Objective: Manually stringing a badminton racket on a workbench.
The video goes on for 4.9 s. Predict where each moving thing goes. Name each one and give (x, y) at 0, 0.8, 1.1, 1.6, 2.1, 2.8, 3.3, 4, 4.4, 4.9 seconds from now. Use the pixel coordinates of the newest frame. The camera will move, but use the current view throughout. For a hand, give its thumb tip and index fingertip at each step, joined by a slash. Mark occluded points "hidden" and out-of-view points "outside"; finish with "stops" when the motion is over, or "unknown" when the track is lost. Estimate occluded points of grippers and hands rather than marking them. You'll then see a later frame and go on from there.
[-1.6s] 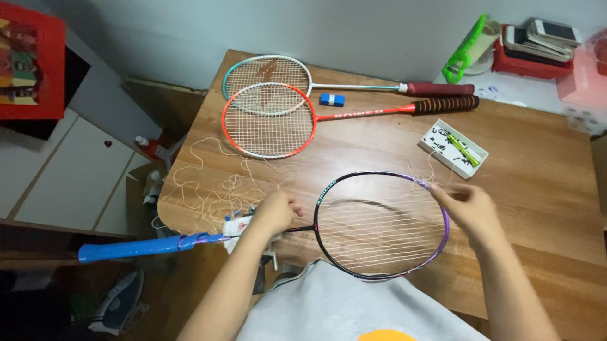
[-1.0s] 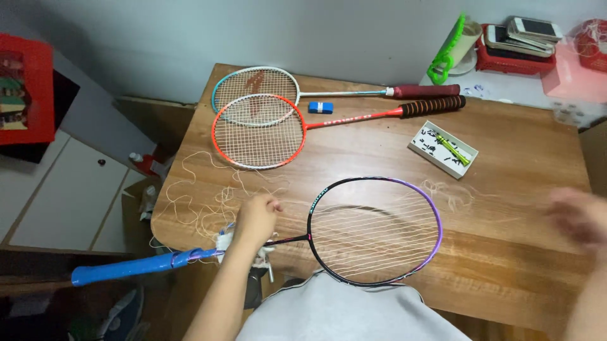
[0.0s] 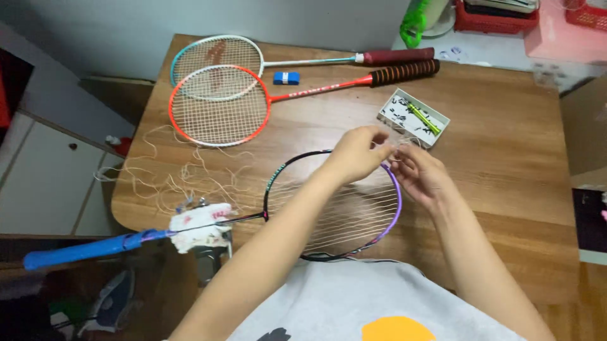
thin white racket string: (398, 146) (417, 158) (421, 160) (440, 163) (399, 148) (423, 176) (432, 172) (417, 168) (422, 174) (423, 173)
left hand: (393, 149)/(386, 144) (409, 152)/(396, 152) (396, 144)/(391, 145) (400, 150)/(397, 149) (389, 145)/(386, 144) (415, 170)/(413, 158) (400, 162)/(409, 157) (409, 160)/(406, 164) (409, 163)/(409, 166) (417, 173)/(411, 173)
right hand: (406, 150)/(403, 150) (429, 154)/(420, 155) (456, 159)/(449, 169) (537, 165)/(520, 155) outside (444, 165)/(438, 160) (600, 202)/(588, 201) (424, 173)/(420, 164) (429, 177)/(425, 178) (428, 176)/(423, 177)

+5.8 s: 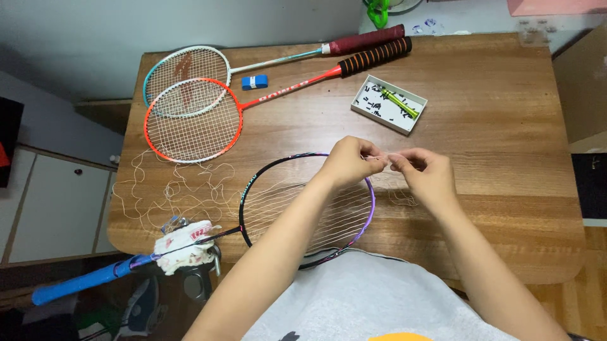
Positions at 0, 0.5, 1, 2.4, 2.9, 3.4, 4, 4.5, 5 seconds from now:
thin white racket string: (389, 159) (389, 158) (389, 149) (392, 150) (388, 152) (409, 164) (432, 157) (416, 156) (402, 146)
left hand: (384, 161)/(380, 159) (383, 160)/(380, 159) (383, 151)/(379, 151) (384, 152)/(384, 151) (382, 154)/(379, 149) (380, 152)/(377, 150) (381, 153)/(378, 153) (381, 152)/(379, 153) (379, 141)/(379, 141)
right hand: (394, 157)/(393, 157) (394, 157)/(393, 158) (390, 156)/(413, 139) (392, 161)/(398, 158) (383, 163)/(387, 160) (440, 180)/(445, 184) (543, 166)/(541, 166) unknown

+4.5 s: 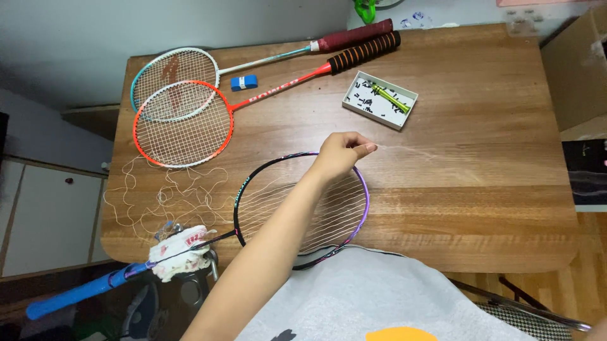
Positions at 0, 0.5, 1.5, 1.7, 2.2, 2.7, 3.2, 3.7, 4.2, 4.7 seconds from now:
thin white racket string: (408, 151) (393, 141) (412, 155) (407, 153) (467, 193) (236, 201) (191, 201) (130, 203) (135, 210) (142, 209)
left hand: (373, 148)/(371, 149) (370, 137)/(371, 137) (362, 138)/(362, 144) (359, 138)/(360, 143) (295, 142)/(292, 131) (233, 199)/(235, 199) (184, 191)/(186, 186) (88, 188)/(90, 188) (103, 185)/(107, 171) (200, 205)/(206, 215)

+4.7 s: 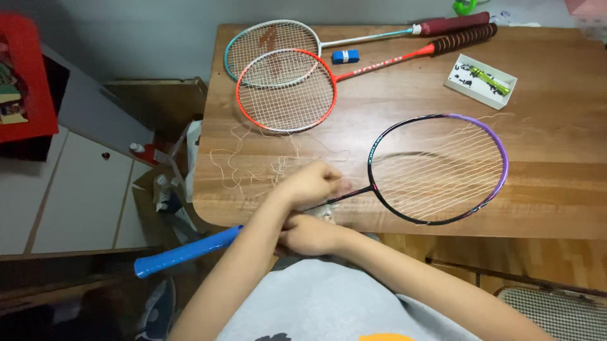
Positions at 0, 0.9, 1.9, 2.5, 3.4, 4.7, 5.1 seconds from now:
thin white racket string: (280, 170) (260, 169) (264, 166) (268, 165) (271, 171) (267, 169) (265, 171)
left hand: (335, 172)/(337, 183) (299, 148)/(307, 147) (334, 169)/(340, 180) (324, 165)/(328, 173) (321, 181)/(326, 183) (215, 142)/(221, 143) (356, 171)/(352, 173)
right hand: (280, 234)/(268, 231) (289, 204)/(282, 201) (289, 195)/(297, 208) (299, 190)/(293, 202) (350, 155)/(345, 161) (324, 176)/(316, 181) (319, 179)/(312, 176)

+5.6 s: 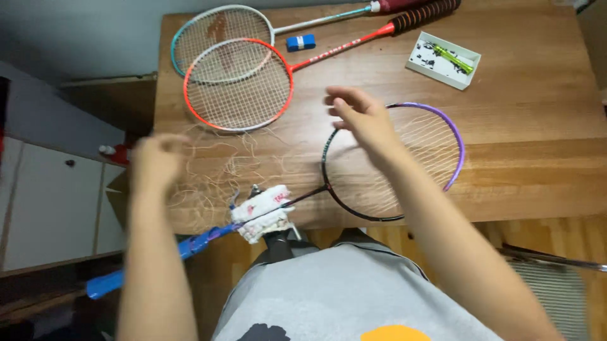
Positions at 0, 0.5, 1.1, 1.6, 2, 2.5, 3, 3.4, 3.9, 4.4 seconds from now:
thin white racket string: (223, 175) (218, 173) (174, 129) (207, 146) (234, 143) (237, 136) (507, 128) (578, 185) (573, 201) (580, 201)
left hand: (179, 144)/(185, 139) (243, 208)/(230, 206) (181, 145)/(176, 133) (195, 159)/(190, 145) (164, 178)/(168, 140) (252, 155)/(246, 147) (510, 149)/(505, 145) (531, 140)/(539, 159) (499, 166)/(523, 183) (552, 153)/(546, 182)
right hand: (341, 100)/(332, 91) (438, 119)/(437, 118) (442, 120)/(442, 119) (447, 118)/(441, 122) (472, 116)/(459, 116) (469, 114)/(466, 113) (582, 121)/(579, 123) outside outside outside

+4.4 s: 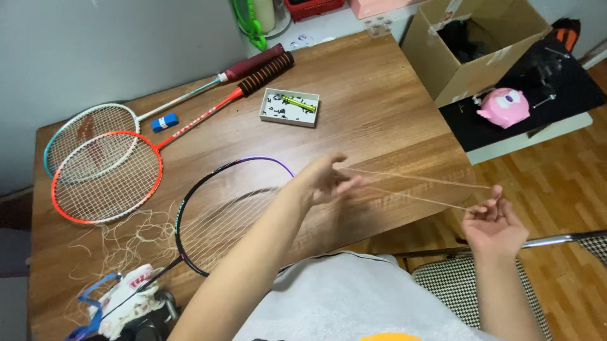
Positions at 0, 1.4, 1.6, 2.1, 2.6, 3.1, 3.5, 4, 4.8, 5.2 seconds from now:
thin white racket string: (398, 185) (334, 190) (325, 193) (333, 171) (325, 184) (358, 185) (345, 205) (386, 197) (350, 189) (319, 187)
left hand: (351, 154)/(363, 178) (313, 145)/(321, 151) (340, 163)/(342, 158) (320, 151)/(323, 144) (402, 238)/(408, 237) (316, 149)/(319, 145) (389, 236)/(393, 236) (371, 201)/(383, 196) (308, 154)/(319, 153) (244, 196)/(261, 197)
right hand: (505, 203)/(501, 195) (351, 139)/(347, 137) (291, 144)/(300, 135) (458, 91)/(454, 87) (334, 171)/(334, 179) (511, 135)/(505, 130) (381, 149)/(371, 144) (423, 142)/(420, 141) (345, 146)/(345, 148) (304, 167)/(304, 181)

